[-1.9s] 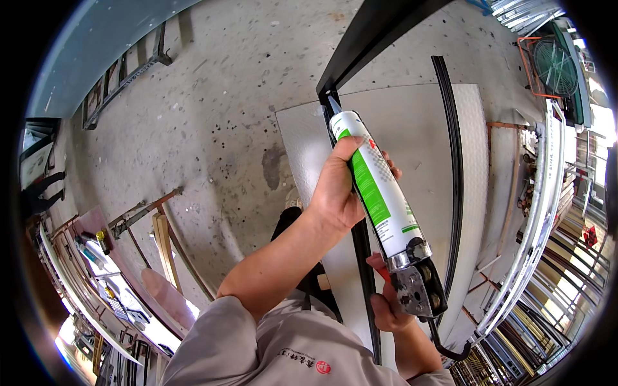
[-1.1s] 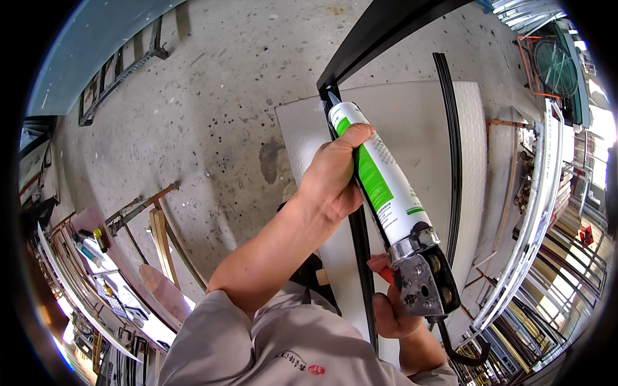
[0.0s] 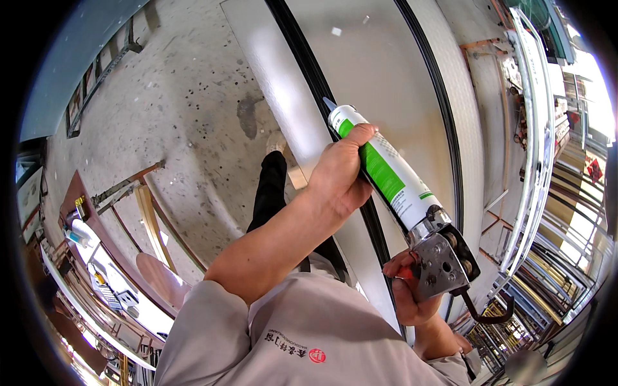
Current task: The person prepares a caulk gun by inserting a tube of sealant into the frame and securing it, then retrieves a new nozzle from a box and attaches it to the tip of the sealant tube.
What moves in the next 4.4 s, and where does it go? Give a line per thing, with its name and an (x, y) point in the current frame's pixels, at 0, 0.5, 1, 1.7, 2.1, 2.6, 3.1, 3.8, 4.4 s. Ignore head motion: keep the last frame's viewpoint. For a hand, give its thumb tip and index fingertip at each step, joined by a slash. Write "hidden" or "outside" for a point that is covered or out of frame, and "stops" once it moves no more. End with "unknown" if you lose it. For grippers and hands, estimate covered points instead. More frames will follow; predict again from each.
metal caulk gun with red trigger: (425, 230) (428, 280) (425, 308) (429, 334) (428, 344) (426, 352) (426, 356) (426, 356) (425, 361)
white and green sealant tube: (381, 166) (404, 241) (410, 284) (417, 315) (417, 328) (417, 337) (418, 343) (418, 345) (419, 351)
left hand: (369, 125)/(376, 134) (399, 208)/(399, 209) (407, 259)/(408, 258) (415, 298)/(416, 296) (418, 317)/(417, 313) (418, 327)/(418, 324) (418, 330)/(418, 327) (419, 333)/(420, 331) (420, 342)/(420, 339)
right hand: (398, 281)/(405, 260) (408, 313)/(411, 308) (408, 336)/(410, 333) (414, 353)/(414, 353) (413, 359)/(415, 359) (411, 365)/(413, 365) (414, 372)/(417, 367) stops

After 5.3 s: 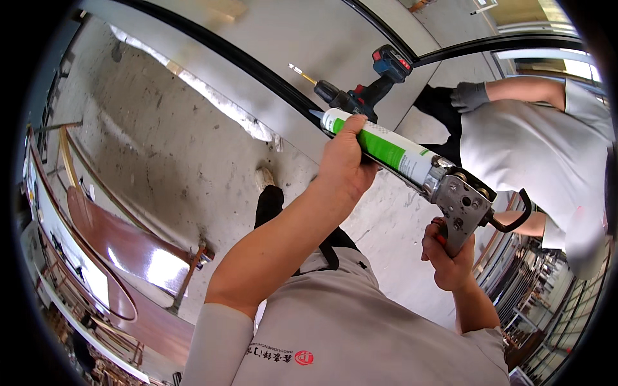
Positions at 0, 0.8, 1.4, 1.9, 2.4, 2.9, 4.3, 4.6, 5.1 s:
metal caulk gun with red trigger: (435, 179) (467, 212) (472, 217) (528, 255) (486, 277) (499, 233) (507, 43) outside outside
white and green sealant tube: (377, 145) (422, 183) (429, 191) (507, 217) (519, 245) (526, 200) (502, 33) outside outside
left hand: (360, 115)/(363, 120) (406, 157)/(403, 159) (413, 166)/(413, 167) (482, 174)/(485, 175) (512, 249)/(532, 226) (529, 178)/(525, 166) (507, 35)/(505, 22) (482, 3)/outside (421, 47)/(416, 48)
right hand: (426, 240)/(429, 232) (456, 258)/(463, 251) (463, 262)/(468, 256) (501, 317)/(518, 287) (442, 314)/(465, 286) (487, 268)/(476, 259) (503, 57)/(500, 34) (457, 10)/outside outside

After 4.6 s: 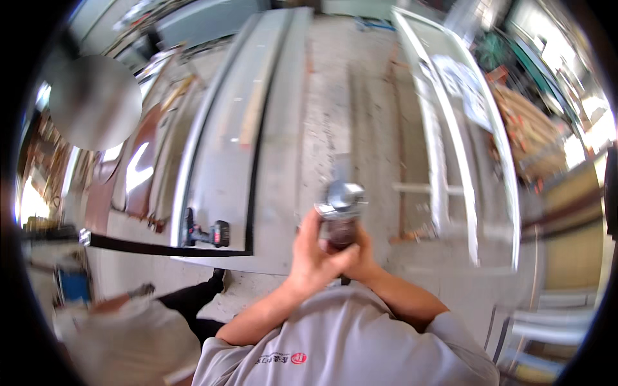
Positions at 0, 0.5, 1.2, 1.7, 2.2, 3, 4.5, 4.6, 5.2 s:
metal caulk gun with red trigger: (340, 230) (343, 114) (256, 143) (230, 143) (244, 113) (246, 157) (246, 188) (246, 187) (231, 173)
white and green sealant tube: (340, 207) (351, 88) (241, 151) (207, 163) (227, 139) (241, 186) (248, 210) (247, 210) (232, 201)
left hand: (348, 248)/(329, 219) (293, 254)/(302, 254) (258, 138)/(233, 136) (210, 156)/(206, 158) (227, 145)/(225, 153) (242, 185)/(233, 184) (253, 214)/(251, 210) (253, 214)/(251, 210) (238, 210)/(237, 207)
right hand: (327, 243)/(335, 225) (336, 120)/(334, 109) (281, 145)/(271, 150) (262, 86)/(231, 110) (276, 60)/(237, 86) (260, 100)/(238, 132) (247, 146)/(235, 182) (247, 146)/(236, 183) (232, 129)/(220, 163)

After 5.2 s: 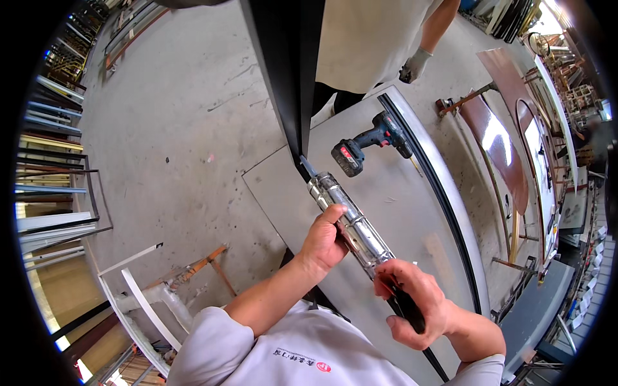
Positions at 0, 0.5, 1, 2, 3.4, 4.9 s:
metal caulk gun with red trigger: (372, 253) (427, 316) outside hidden (453, 324) (393, 295)
white and green sealant tube: (348, 220) (389, 264) (479, 360) hidden (458, 295) (360, 241)
left hand: (342, 208)/(351, 207) (375, 200)/(386, 197) (454, 193)/(451, 180) unknown
right hand: (397, 319)/(382, 271) outside/(494, 343) unknown

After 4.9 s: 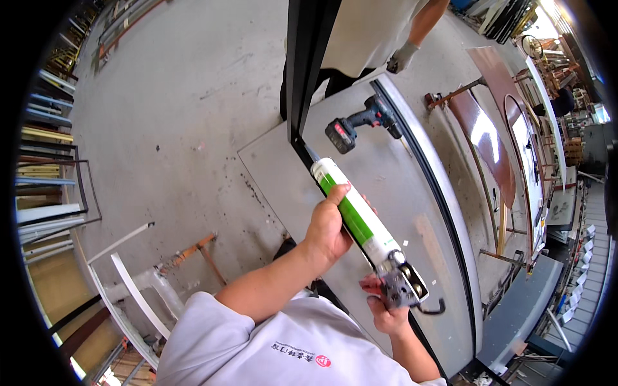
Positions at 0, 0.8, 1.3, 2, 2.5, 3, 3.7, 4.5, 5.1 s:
metal caulk gun with red trigger: (388, 264) (368, 221) (369, 208) (377, 199) (386, 211) (399, 199) outside outside outside
white and green sealant tube: (354, 210) (336, 184) (333, 175) (340, 175) (349, 188) (361, 203) outside outside outside
left hand: (344, 187)/(354, 192) (324, 167)/(337, 171) (319, 158)/(336, 162) (321, 159)/(343, 160) (331, 172)/(353, 174) (347, 181)/(361, 185) outside outside outside
right hand: (370, 299)/(369, 288) (362, 259)/(361, 255) (364, 249)/(365, 246) (377, 250)/(377, 240) (387, 257)/(390, 256) (396, 272)/(399, 270) outside outside outside

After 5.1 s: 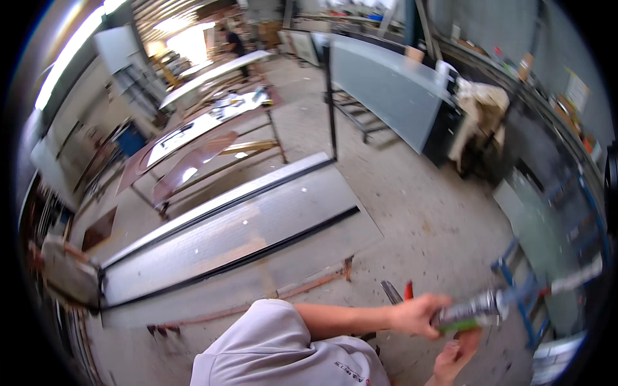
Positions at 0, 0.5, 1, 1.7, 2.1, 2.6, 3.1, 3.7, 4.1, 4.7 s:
metal caulk gun with red trigger: (449, 317) (483, 197) (436, 146) (392, 139) (373, 113) (362, 101) (361, 98) (353, 92) (347, 87) (358, 86)
white and green sealant tube: (473, 315) (502, 181) (476, 127) (441, 72) (392, 62) (361, 58) (352, 63) (352, 83) stops
left hand: (436, 335)/(447, 318) (492, 217)/(487, 207) (445, 144)/(440, 143) (373, 141)/(381, 138) (359, 142)/(363, 138) (350, 131)/(354, 128) (348, 122)/(350, 127) (330, 93)/(331, 88) (332, 86)/(331, 85) (332, 81)/(330, 82)
right hand: (455, 342)/(473, 313) (495, 199)/(497, 201) (483, 130)/(477, 129) (454, 77)/(446, 85) (395, 57)/(386, 67) (360, 55)/(356, 63) (352, 61)/(346, 67) (355, 82)/(351, 89) stops

